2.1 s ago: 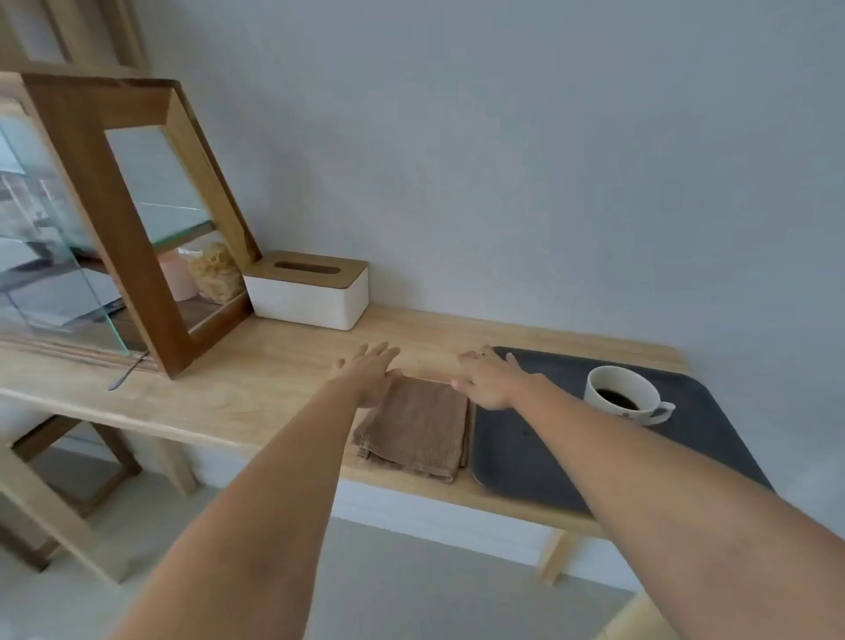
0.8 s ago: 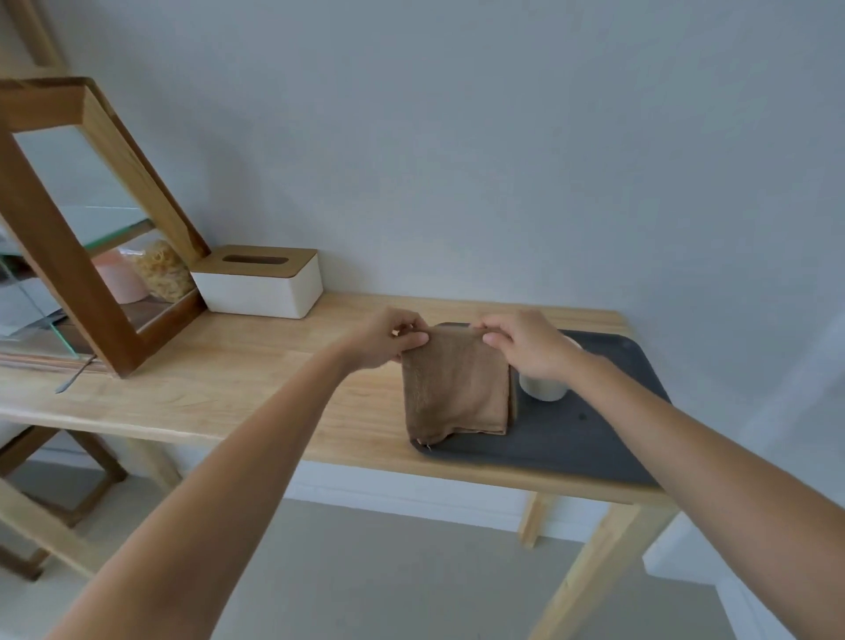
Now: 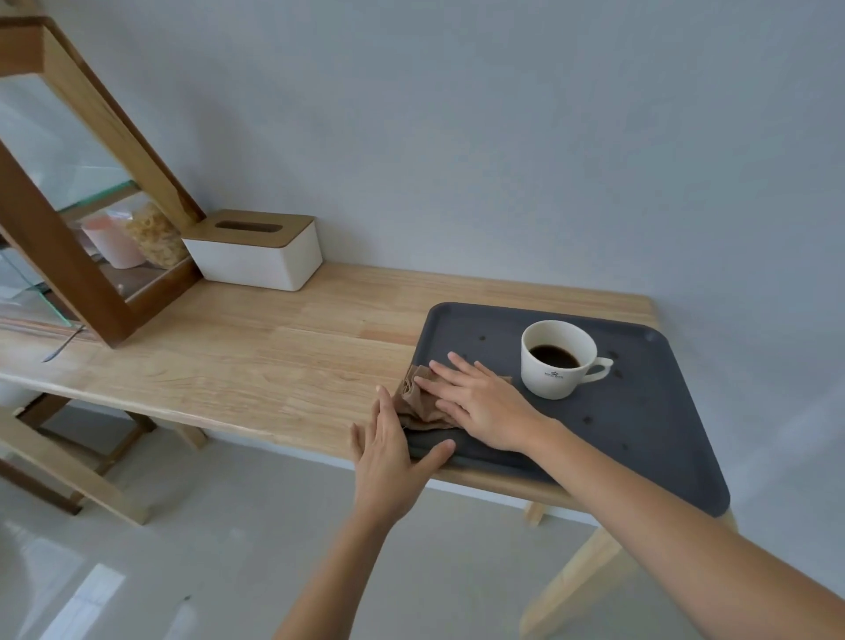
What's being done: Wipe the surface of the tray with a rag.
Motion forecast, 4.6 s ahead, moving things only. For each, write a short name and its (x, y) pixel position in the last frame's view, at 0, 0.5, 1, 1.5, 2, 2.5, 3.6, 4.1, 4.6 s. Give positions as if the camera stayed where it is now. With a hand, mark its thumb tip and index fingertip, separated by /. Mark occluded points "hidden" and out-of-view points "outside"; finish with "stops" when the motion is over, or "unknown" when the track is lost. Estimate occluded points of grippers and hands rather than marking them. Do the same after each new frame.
brown cloth rag: (433, 399) (449, 323) (432, 364) (442, 349) (539, 436) (602, 441) (595, 443) stops
white cup of coffee: (557, 359) (557, 359) (557, 359) (557, 359) (557, 359) (557, 359) (481, 312) (463, 309) (463, 310)
left hand: (451, 435)/(377, 382) (442, 436)/(387, 381) (447, 435)/(392, 383) (456, 450)/(393, 386) (454, 450)/(396, 386) (458, 452)/(398, 386) (477, 313)/(471, 291) (459, 308)/(447, 300) (501, 437)/(471, 380)
right hand: (439, 398)/(419, 373) (454, 321)/(458, 304) (426, 377)/(445, 343) (450, 359)/(439, 330) (561, 447)/(529, 413) (628, 446)/(598, 418) (526, 308)/(504, 290) (501, 312)/(492, 286) (608, 459)/(585, 417)

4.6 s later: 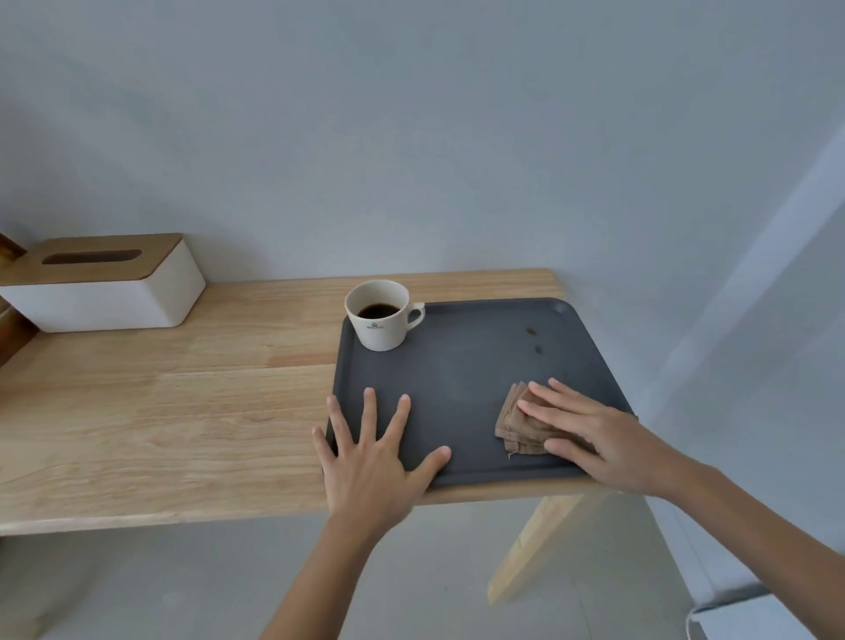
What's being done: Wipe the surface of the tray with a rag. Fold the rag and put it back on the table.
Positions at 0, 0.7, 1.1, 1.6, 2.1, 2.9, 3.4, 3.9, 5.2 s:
brown cloth rag: (532, 420) (497, 349) (464, 379) (449, 389) (476, 327) (525, 342) (502, 401) (557, 425) (516, 325)
left hand: (445, 445)/(403, 390) (443, 446)/(406, 389) (444, 448)/(407, 389) (444, 448)/(406, 390) (442, 447)/(405, 390) (445, 452)/(408, 392) (443, 446)/(405, 390) (570, 467)/(557, 393) (471, 247)/(472, 279)
right hand: (549, 441)/(520, 404) (508, 355)/(496, 329) (475, 381)/(454, 357) (463, 396)/(440, 369) (489, 326)/(471, 309) (547, 351)/(532, 327) (521, 406)/(503, 376) (586, 435)/(575, 424) (549, 320)/(560, 331)

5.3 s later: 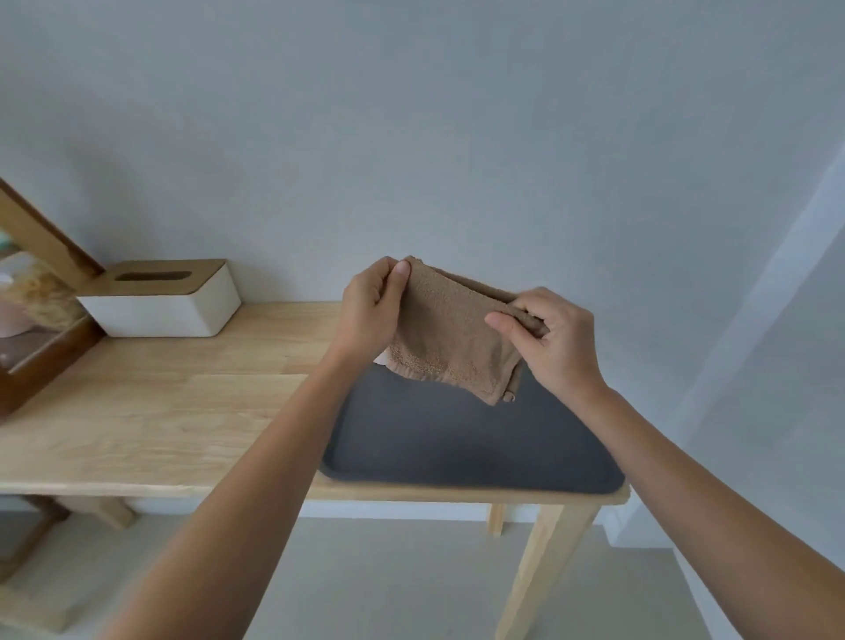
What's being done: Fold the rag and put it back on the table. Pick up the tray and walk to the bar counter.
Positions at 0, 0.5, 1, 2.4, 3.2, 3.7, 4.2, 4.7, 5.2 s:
brown cloth rag: (453, 331) (243, 385) (253, 422) (256, 422) (256, 422) (256, 422) hidden hidden hidden
white cup of coffee: (375, 329) (375, 329) (375, 329) (466, 363) (474, 370) (540, 388) outside outside outside
dark gray tray: (469, 412) (469, 412) (469, 412) (469, 412) (466, 408) (517, 429) (830, 563) outside outside
left hand: (402, 264)/(401, 297) (197, 313)/(198, 343) (255, 422)/(249, 389) (437, 356)/(448, 349) (358, 386)/(348, 364) (398, 383)/(406, 354) (638, 417)/(660, 387) outside outside
right hand: (489, 312)/(504, 325) (280, 321)/(310, 350) (272, 427)/(294, 390) (518, 332)/(501, 341) (579, 398)/(587, 368) (663, 446)/(675, 412) outside unknown

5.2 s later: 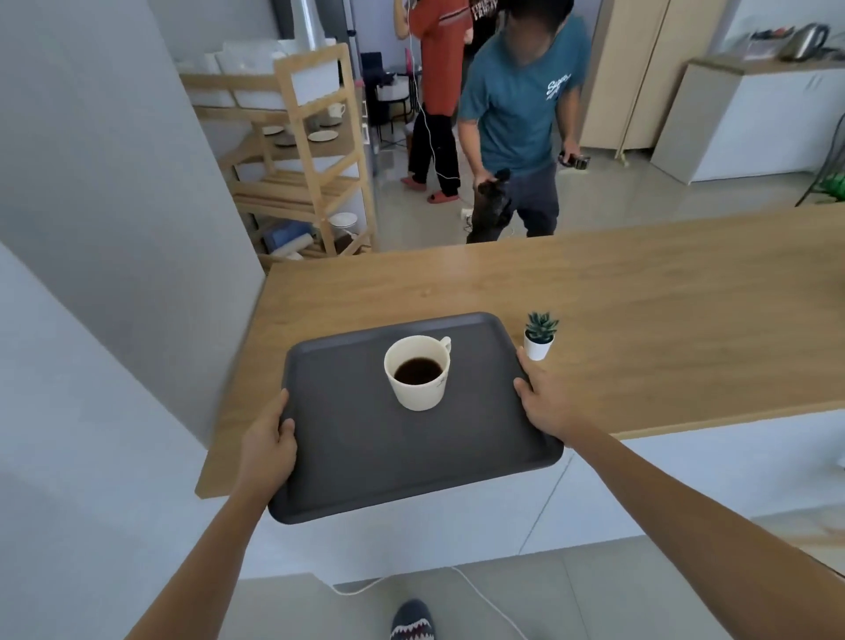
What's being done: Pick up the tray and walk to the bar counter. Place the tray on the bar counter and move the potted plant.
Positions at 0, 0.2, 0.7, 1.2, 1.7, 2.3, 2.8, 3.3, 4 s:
white cup of coffee: (417, 372) (416, 357) (426, 354) stops
dark gray tray: (409, 414) (404, 395) (414, 386) stops
left hand: (286, 421)/(283, 390) (297, 393)/(296, 367) (319, 385)/(319, 364) (326, 388)/(326, 366) (408, 363)/(384, 337) (413, 365)/(408, 339) (379, 356)/(367, 338) (354, 393)/(329, 375) (527, 297)/(531, 324)
right hand: (518, 379)/(518, 347) (505, 369)/(510, 340) (505, 364)/(510, 338) (518, 373)/(512, 344) (468, 332)/(462, 325) (464, 345)/(452, 345) (488, 357)/(488, 346) (522, 382)/(509, 351) (563, 326)/(554, 319)

